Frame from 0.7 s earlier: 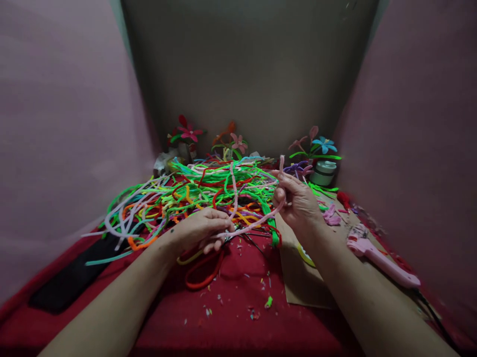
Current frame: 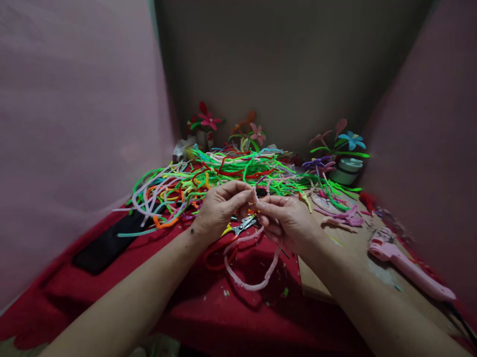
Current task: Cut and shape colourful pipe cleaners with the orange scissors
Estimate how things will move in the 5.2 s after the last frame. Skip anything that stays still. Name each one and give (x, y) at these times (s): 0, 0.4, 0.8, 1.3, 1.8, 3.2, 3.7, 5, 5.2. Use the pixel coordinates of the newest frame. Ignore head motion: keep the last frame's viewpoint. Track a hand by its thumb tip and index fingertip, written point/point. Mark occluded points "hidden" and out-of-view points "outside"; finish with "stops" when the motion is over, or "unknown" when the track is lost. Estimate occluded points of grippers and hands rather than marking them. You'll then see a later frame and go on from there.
orange and yellow handled scissors: (236, 233) (236, 233) (236, 233) (236, 233) (228, 229) (244, 205) (239, 225) (220, 221) (208, 232)
light pink pipe cleaner: (253, 288) (246, 285) (240, 282) (329, 255) (296, 285) (346, 321) (330, 316) (344, 316) (341, 309)
left hand: (255, 194)/(256, 197) (253, 191)/(252, 197) (251, 191)/(249, 199) (235, 221)/(233, 222) (217, 238)/(222, 233) (267, 215)/(256, 198) (228, 237)/(234, 216) (205, 231)/(213, 222) (203, 239)/(208, 233)
right hand: (258, 201)/(258, 211) (254, 207)/(253, 215) (253, 207)/(256, 211) (313, 174)/(317, 181) (279, 209)/(276, 207) (261, 232)/(261, 238) (274, 217)/(270, 222) (273, 224)/(268, 218) (276, 217)/(271, 212)

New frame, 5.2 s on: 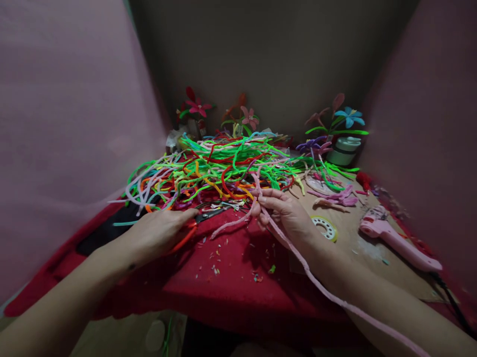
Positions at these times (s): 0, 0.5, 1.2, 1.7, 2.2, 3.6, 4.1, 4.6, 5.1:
orange and yellow handled scissors: (198, 218) (222, 214) (210, 222) stops
light pink pipe cleaner: (316, 282) (301, 275) (240, 215) (219, 199) (201, 197) (271, 148) (255, 165) (248, 185) (240, 190)
light pink pipe cleaner: (250, 211) (250, 211) (250, 211) (250, 211) (250, 211) (256, 206) (206, 174) (172, 172) (250, 198)
left hand: (193, 225)/(199, 220) (228, 213)/(232, 211) (213, 160)/(216, 166) (192, 152)/(196, 158) (183, 153)/(193, 152) (255, 211)/(250, 215) (213, 173)/(217, 184) (183, 164)/(187, 168) (255, 200)/(254, 213)
right hand: (259, 200)/(255, 195) (253, 200)/(251, 196) (241, 221)/(237, 228) (237, 220)/(231, 232) (232, 234)/(222, 241) (277, 181)/(270, 183) (266, 190)/(259, 194) (254, 203)/(249, 211) (267, 186)/(256, 182)

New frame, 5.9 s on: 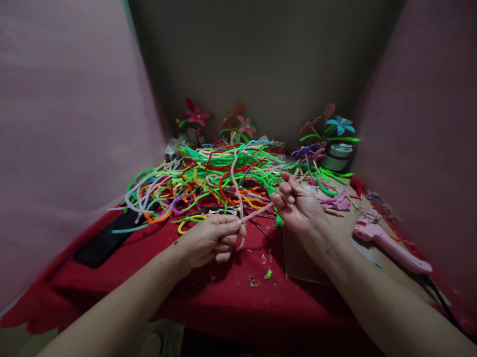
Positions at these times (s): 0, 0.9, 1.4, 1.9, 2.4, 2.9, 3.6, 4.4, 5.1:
light pink pipe cleaner: (240, 196) (240, 196) (240, 196) (240, 196) (240, 196) (237, 195) (249, 195) (264, 211) (259, 209)
light pink pipe cleaner: (255, 213) (242, 212) (271, 220) (275, 245) (259, 231) (188, 148) (228, 175) (231, 194) (239, 200)
left hand: (245, 224)/(245, 237) (213, 219)/(219, 219) (269, 249)/(276, 268) unknown
right hand: (287, 177)/(284, 175) (287, 185)/(286, 181) (281, 190)/(291, 192) (274, 191)/(283, 194) (276, 183)/(286, 187) (240, 181)/(239, 177) (246, 182)/(241, 180) (257, 192)/(256, 190) (258, 190)/(257, 190)

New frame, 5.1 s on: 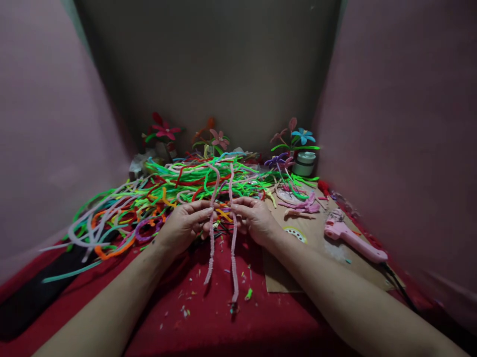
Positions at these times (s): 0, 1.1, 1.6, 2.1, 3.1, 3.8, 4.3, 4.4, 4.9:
light pink pipe cleaner: (235, 226) (233, 219) (239, 196) (191, 184) (205, 187) stops
light pink pipe cleaner: (212, 218) (215, 222) (189, 237) (200, 222) (225, 248) (206, 236) (243, 208) stops
left hand: (217, 211)/(219, 207) (220, 215)/(218, 211) (199, 234)/(206, 218) (205, 216)/(206, 210) (212, 203)/(219, 202) unknown
right hand: (233, 206)/(233, 205) (234, 206)/(236, 203) (240, 197)/(245, 196) (209, 187)/(207, 183) (216, 240)/(220, 240) (211, 244)/(215, 256) (239, 203)/(237, 205) (240, 203)/(239, 204) (243, 199)/(241, 199)

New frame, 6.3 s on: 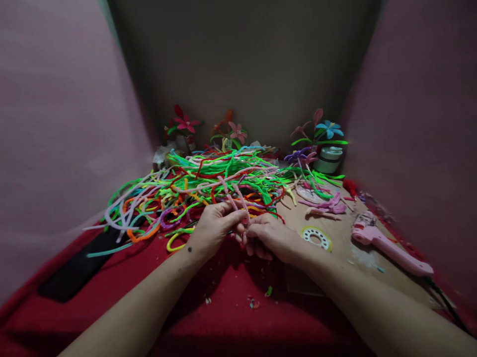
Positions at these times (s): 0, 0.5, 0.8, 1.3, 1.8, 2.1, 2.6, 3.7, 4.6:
light pink pipe cleaner: (240, 206) (236, 207) (231, 205) (230, 202) (229, 204) (229, 204) (230, 203) (236, 205) (236, 204)
left hand: (250, 212)/(250, 214) (249, 214)/(249, 224) (243, 209)/(246, 214) (241, 209)/(244, 213) (240, 210)/(242, 213) (241, 211)/(243, 212) (240, 209)/(243, 209) (245, 210)/(244, 219) (243, 208)/(240, 216)
right hand: (249, 239)/(243, 243) (245, 236)/(236, 241) (245, 221)/(241, 226) (241, 226)/(241, 226) (240, 227)/(239, 227) (239, 231)/(243, 230) (242, 227)/(241, 226) (243, 220)/(242, 223) (237, 230)/(246, 237)

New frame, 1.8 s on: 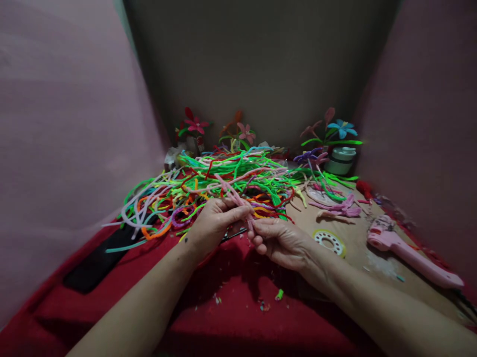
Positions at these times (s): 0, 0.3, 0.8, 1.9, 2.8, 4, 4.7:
light pink pipe cleaner: (240, 203) (240, 204) (240, 203) (247, 204) (246, 204) (246, 208) (248, 215)
right hand: (251, 227)/(250, 227) (250, 231)/(253, 230) (253, 227)/(251, 226) (254, 220)/(253, 223) (247, 230)/(256, 237) stops

